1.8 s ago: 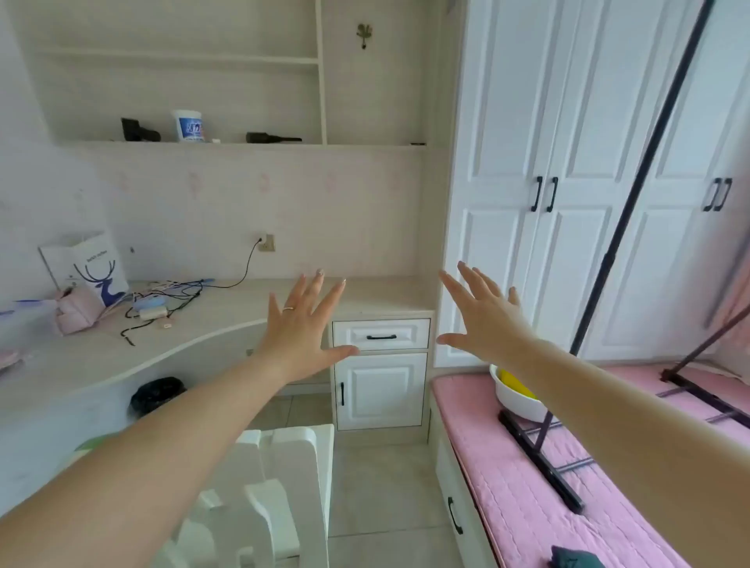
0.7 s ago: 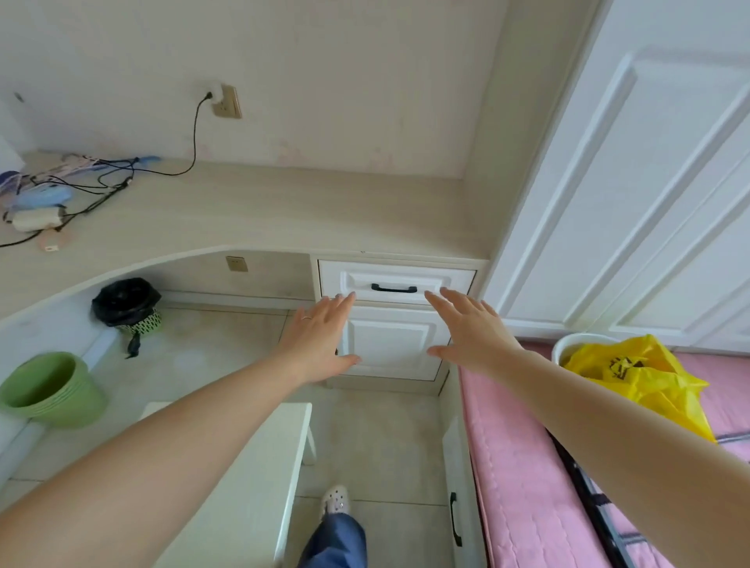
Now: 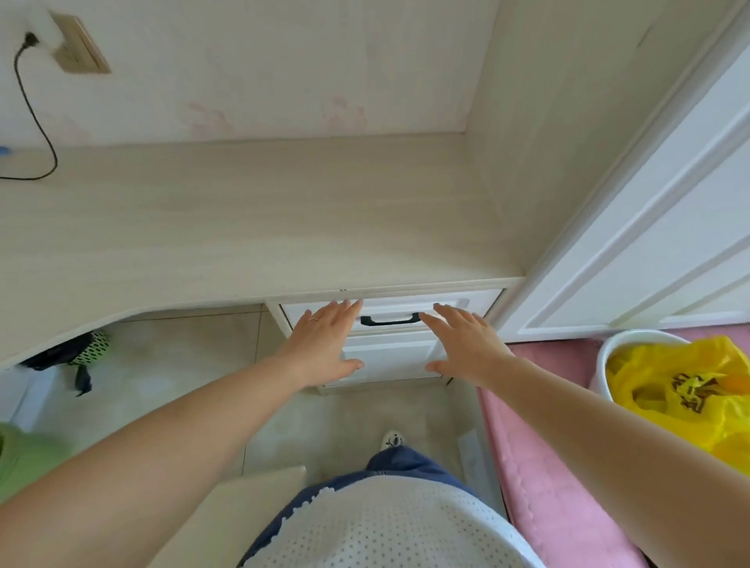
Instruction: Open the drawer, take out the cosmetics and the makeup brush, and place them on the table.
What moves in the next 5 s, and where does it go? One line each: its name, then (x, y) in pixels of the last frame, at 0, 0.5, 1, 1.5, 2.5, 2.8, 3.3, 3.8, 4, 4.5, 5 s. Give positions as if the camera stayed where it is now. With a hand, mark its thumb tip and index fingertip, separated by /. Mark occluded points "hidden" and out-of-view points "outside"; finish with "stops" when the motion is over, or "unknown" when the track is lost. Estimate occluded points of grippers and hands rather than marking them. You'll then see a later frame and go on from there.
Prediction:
white drawer with black handle: (390, 313) (390, 313) (390, 313) (383, 315) (373, 368) (366, 378) (359, 361) (351, 382) (352, 390) (360, 396) (360, 396)
light blue foundation bottle: hidden hidden hidden hidden (323, 391) (323, 391) (323, 391) (323, 391) (323, 391) (323, 391) (365, 400)
coral pink lip gloss: hidden hidden hidden hidden (304, 416) (304, 416) (304, 416) (304, 416) (304, 416) (304, 416) (390, 393)
left hand: (364, 358)/(359, 293) (365, 342)/(373, 292) (356, 354)/(371, 319) (362, 368)/(371, 333) (350, 479)/(372, 428) (354, 497)/(373, 443) (345, 407)/(368, 384) (342, 433)/(363, 434) (344, 450)/(365, 448) (388, 382)/(399, 363) (399, 402)/(403, 372)
right hand: (425, 361)/(421, 304) (412, 345)/(411, 300) (384, 353)/(392, 319) (389, 354)/(392, 323) (393, 444)/(402, 415) (382, 451)/(400, 426) (381, 403)/(391, 386) (388, 424)/(392, 411) (392, 438)/(395, 424) (417, 384)/(425, 369) (421, 391)/(441, 388)

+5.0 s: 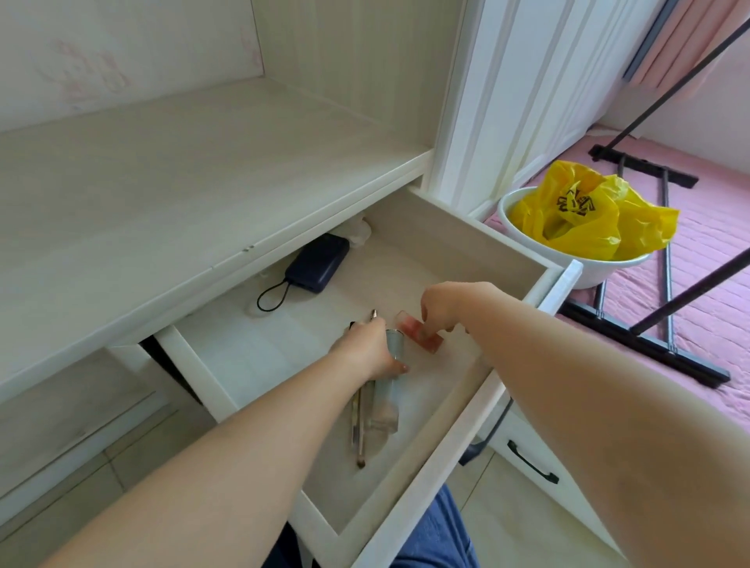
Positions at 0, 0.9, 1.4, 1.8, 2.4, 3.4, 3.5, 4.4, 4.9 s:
light blue foundation bottle: (388, 377) (386, 352) (264, 229) outside outside outside outside stops
coral pink lip gloss: (420, 331) (417, 311) (335, 191) outside outside outside outside stops
left hand: (410, 367)/(383, 336) (389, 359)/(387, 340) (302, 229)/(274, 157) outside outside outside outside (166, 246)/(139, 200) (331, 327)/(321, 312)
right hand: (421, 337)/(433, 323) (429, 318)/(429, 325) (358, 209)/(348, 202) outside outside outside outside (265, 221)/(255, 189) (374, 311)/(353, 304)

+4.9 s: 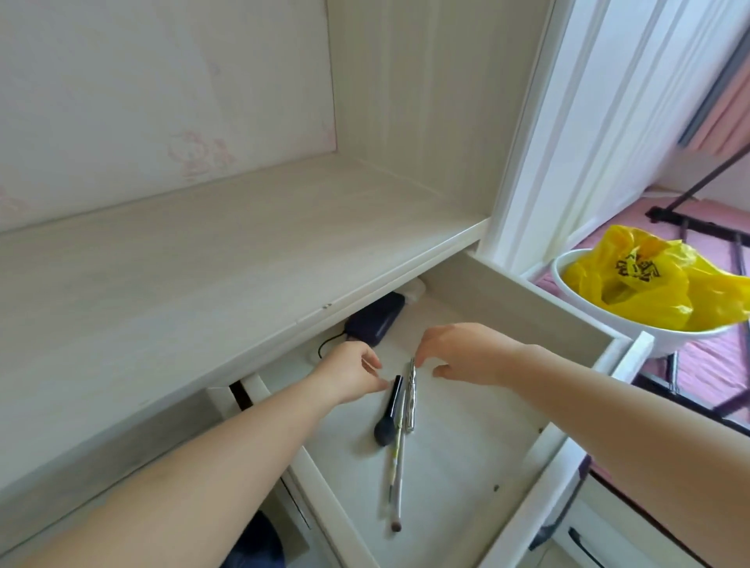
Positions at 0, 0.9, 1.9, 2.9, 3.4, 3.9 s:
black powder brush: (389, 412) (372, 407) (270, 315) outside outside outside
slim silver cosmetic tube: (411, 398) (409, 402) (323, 261) (33, 262) (49, 267) (57, 267)
left hand: (391, 382)/(382, 366) (375, 398)/(373, 387) (277, 300)/(276, 287) outside outside outside
right hand: (433, 369)/(412, 361) (418, 379)/(408, 378) (323, 281)/(326, 276) (30, 265)/(45, 265) (50, 264)/(54, 259) (61, 255)/(70, 245)

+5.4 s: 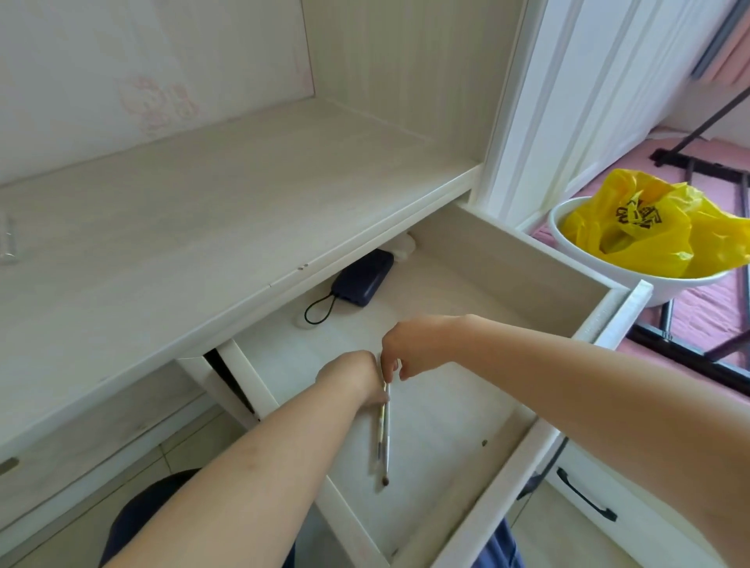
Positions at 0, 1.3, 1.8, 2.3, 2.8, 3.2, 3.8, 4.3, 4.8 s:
thin yellow eyebrow pencil: (380, 427) (366, 366) (358, 277) (150, 216) (74, 222) (94, 226) (103, 229) (89, 210) (89, 210)
thin pink eyeshadow brush: (387, 424) (424, 350) (391, 245) (196, 199) (102, 195) (118, 196) (124, 195) stops
left hand: (381, 389)/(372, 385) (367, 359)/(370, 364) (359, 265)/(355, 263) (141, 203)/(128, 204) (69, 210)/(64, 201) (86, 205)/(83, 196) (85, 197)/(82, 188) (109, 211)/(107, 195) (327, 305)/(337, 286)
right hand: (398, 370)/(379, 375) (427, 348)/(418, 344) (398, 297)/(403, 290) (224, 227)/(230, 219) (117, 216)/(125, 206) (128, 202)/(134, 199) (129, 201)/(135, 195) (176, 218)/(176, 208) (390, 315)/(381, 300)

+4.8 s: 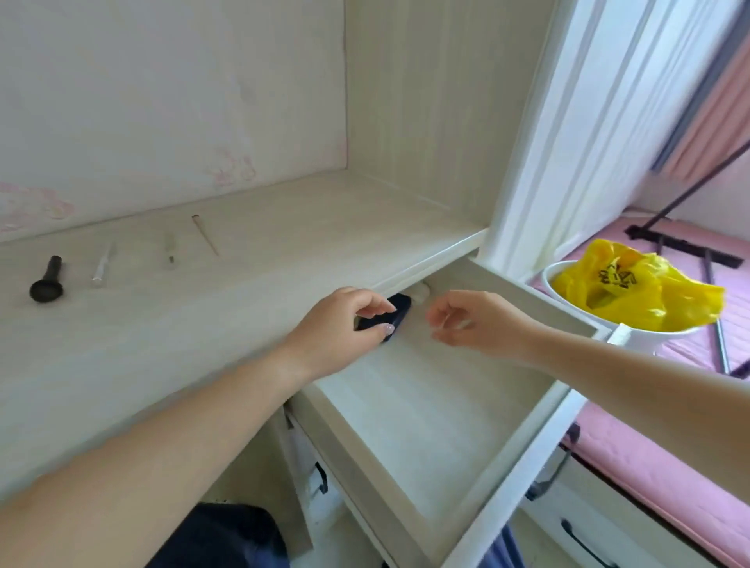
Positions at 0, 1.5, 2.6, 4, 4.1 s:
white drawer with black handle: (451, 410) (437, 379) (404, 347) (384, 331) (386, 335)
left hand: (391, 325)/(398, 311) (495, 452)/(508, 389) (382, 354)/(362, 271) (355, 314)/(349, 281) (346, 311)/(342, 282)
right hand: (434, 339)/(430, 325) (498, 426)/(481, 380) (401, 341)/(387, 261) (391, 314)/(383, 265) (388, 311)/(381, 262)

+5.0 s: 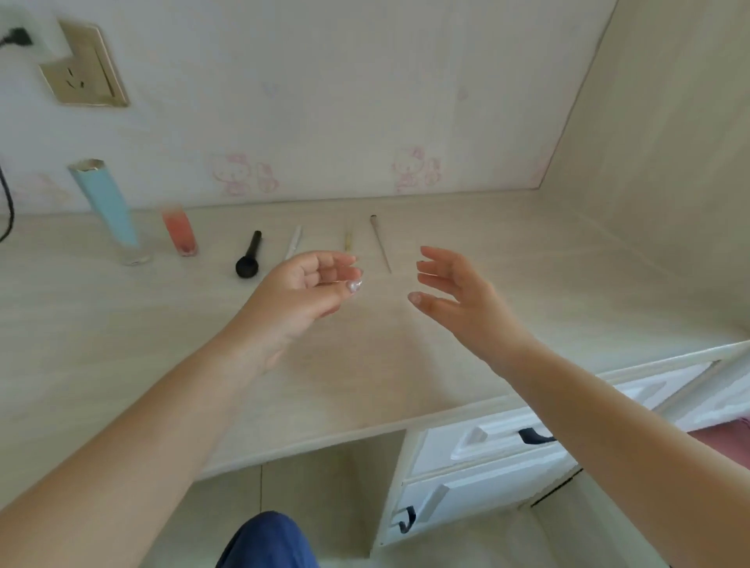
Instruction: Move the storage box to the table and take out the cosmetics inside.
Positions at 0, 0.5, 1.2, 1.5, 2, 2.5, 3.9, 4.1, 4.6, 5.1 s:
left hand: (355, 284)/(359, 262) (86, 94)/(88, 68) unknown
right hand: (407, 296)/(419, 251) (152, 106)/(152, 60) outside unknown

